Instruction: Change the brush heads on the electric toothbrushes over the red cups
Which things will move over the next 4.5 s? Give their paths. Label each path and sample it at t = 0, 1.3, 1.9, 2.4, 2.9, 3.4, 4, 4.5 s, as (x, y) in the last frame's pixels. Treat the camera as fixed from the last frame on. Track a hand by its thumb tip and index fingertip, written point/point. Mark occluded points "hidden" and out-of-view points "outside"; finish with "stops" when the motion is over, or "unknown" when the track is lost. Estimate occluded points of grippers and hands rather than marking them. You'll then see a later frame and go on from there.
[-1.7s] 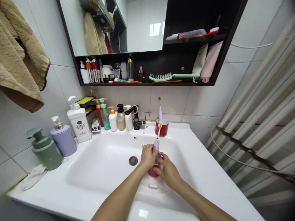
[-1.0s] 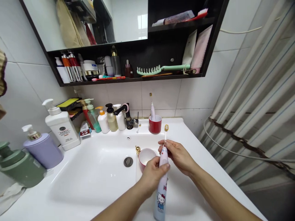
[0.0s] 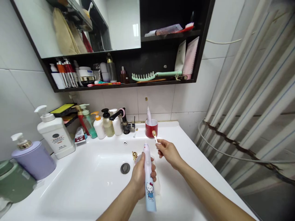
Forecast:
Hello Kitty electric toothbrush handle: hidden (136, 164) (164, 191) (162, 190) (162, 189) (162, 189) (162, 189) (145, 171)
worn yellowish brush head: (156, 139) (138, 130) (140, 132) stops
new white and yellow brush head: (136, 133) (132, 133) (173, 142) (172, 142) (171, 141) (168, 141) (168, 138) (126, 136)
right hand: (156, 143)/(154, 141) (132, 135)/(134, 133) (170, 143)/(169, 150) (170, 144)/(170, 151) (168, 146)/(169, 153) (165, 147)/(167, 158) (166, 149)/(159, 159) (143, 177)/(142, 175)

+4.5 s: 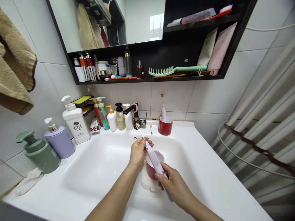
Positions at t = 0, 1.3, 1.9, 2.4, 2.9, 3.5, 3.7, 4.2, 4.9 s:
Hello Kitty electric toothbrush handle: (157, 167) (158, 167) (159, 166) (160, 174) (159, 178) (158, 178) (158, 174) (159, 177) (159, 177)
left hand: (146, 137)/(147, 139) (148, 139)/(148, 139) (149, 140)/(150, 141) (150, 141)/(151, 142) (149, 141)/(150, 142) (149, 140)/(150, 144) (150, 140)/(151, 144) (148, 141)/(150, 143) (145, 141)/(146, 144)
right hand: (156, 173)/(154, 171) (156, 172)/(154, 166) (158, 171)/(154, 167) (156, 172)/(155, 176) (155, 174)/(153, 178) (155, 174)/(154, 180) (155, 174)/(153, 172) (155, 173)/(154, 178) (155, 173)/(155, 180)

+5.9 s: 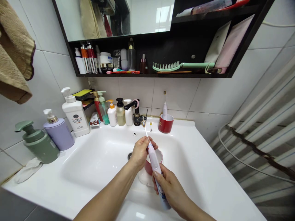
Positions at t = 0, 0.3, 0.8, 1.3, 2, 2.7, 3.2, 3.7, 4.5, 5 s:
Hello Kitty electric toothbrush handle: (158, 173) (157, 173) (157, 173) (158, 172) (158, 170) (156, 175) (173, 158) (181, 170) (182, 170) (178, 167)
new white and yellow brush head: (145, 129) (145, 129) (145, 128) (146, 128) (147, 129) (146, 129) (182, 117) (207, 132) stops
left hand: (150, 137)/(151, 141) (149, 137)/(152, 141) (149, 137)/(153, 143) (149, 137)/(153, 141) (148, 135)/(152, 138) (151, 137)/(152, 142) (173, 159)/(175, 155) (184, 174)/(185, 177) (183, 175)/(185, 177) (181, 174)/(183, 166)
right hand: (154, 170)/(153, 175) (154, 171)/(153, 175) (153, 171)/(152, 175) (154, 169)/(153, 173) (155, 169)/(153, 172) (153, 172)/(150, 175) (173, 152)/(167, 149) (201, 140)/(192, 142) stops

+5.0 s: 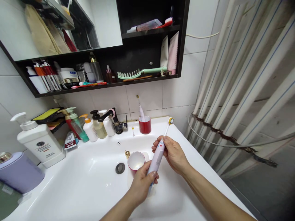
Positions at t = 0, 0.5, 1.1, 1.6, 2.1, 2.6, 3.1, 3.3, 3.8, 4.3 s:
Hello Kitty electric toothbrush handle: (154, 166) (150, 168) (148, 175) (146, 175) (146, 174) (148, 175) (150, 180) (150, 177) (150, 174) (148, 177)
new white and yellow brush head: (169, 126) (147, 125) (133, 132) (131, 132) (129, 133) (132, 133) stops
left hand: (156, 172)/(159, 163) (136, 148)/(139, 148) (137, 141)/(140, 142) (136, 141)/(140, 143) (134, 141)/(136, 142) (137, 141)/(140, 144) (138, 142)/(141, 146) (138, 141)/(142, 144) (140, 142)/(143, 145) (140, 143)/(143, 148)
right hand: (165, 136)/(159, 140) (147, 155)/(145, 155) (142, 162)/(137, 158) (142, 160)/(136, 160) (141, 162)/(135, 155) (141, 160)/(137, 159) (142, 159)/(141, 168) (143, 157)/(139, 160) (142, 159)/(139, 153) (142, 160)/(138, 159)

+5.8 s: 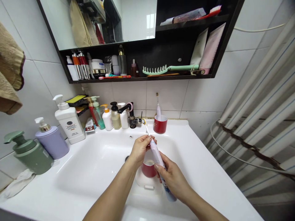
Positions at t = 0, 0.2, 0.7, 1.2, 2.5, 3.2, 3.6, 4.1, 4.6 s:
Hello Kitty electric toothbrush handle: (161, 169) (161, 167) (161, 173) (160, 171) (159, 171) (156, 146) (151, 151) (182, 131) (180, 115)
new white and yellow brush head: (146, 127) (145, 127) (143, 127) (143, 127) (146, 126) (162, 110) (151, 123) (184, 106) (181, 99)
red cup with gold ornament: (149, 166) (149, 166) (149, 166) (149, 166) (149, 166) (149, 166) (150, 168) (183, 149) (180, 130)
left hand: (153, 136)/(154, 138) (151, 136)/(151, 138) (150, 136)/(149, 138) (150, 135)/(148, 139) (150, 135)/(152, 138) (148, 138)/(148, 137) (146, 174)/(150, 169) (178, 147)/(182, 149) (179, 128)/(182, 129)
right hand: (157, 165)/(152, 151) (158, 164)/(154, 150) (157, 165)/(152, 167) (155, 166)/(150, 155) (157, 164)/(151, 168) (156, 140)/(152, 138) (149, 145)/(147, 145) (180, 125)/(178, 130) (178, 115)/(177, 115)

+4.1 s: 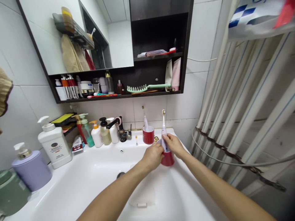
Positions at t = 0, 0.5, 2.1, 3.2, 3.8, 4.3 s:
Hello Kitty electric toothbrush handle: (165, 140) (164, 125) stops
new white and yellow brush head: (164, 117) (163, 110) stops
red cup with gold ornament: (166, 157) (165, 139) stops
red cup with gold ornament: (148, 135) (148, 135) hidden (142, 166) stops
pink and blue electric toothbrush: (146, 124) (146, 124) (147, 146) (144, 177) (142, 180) (142, 183)
left hand: (162, 156)/(165, 157) (163, 137)/(166, 138) unknown
right hand: (162, 135)/(162, 139) (162, 125)/(162, 125) (153, 152)/(150, 147) (140, 172)/(136, 169) (137, 171)/(133, 172) (136, 172)/(133, 174)

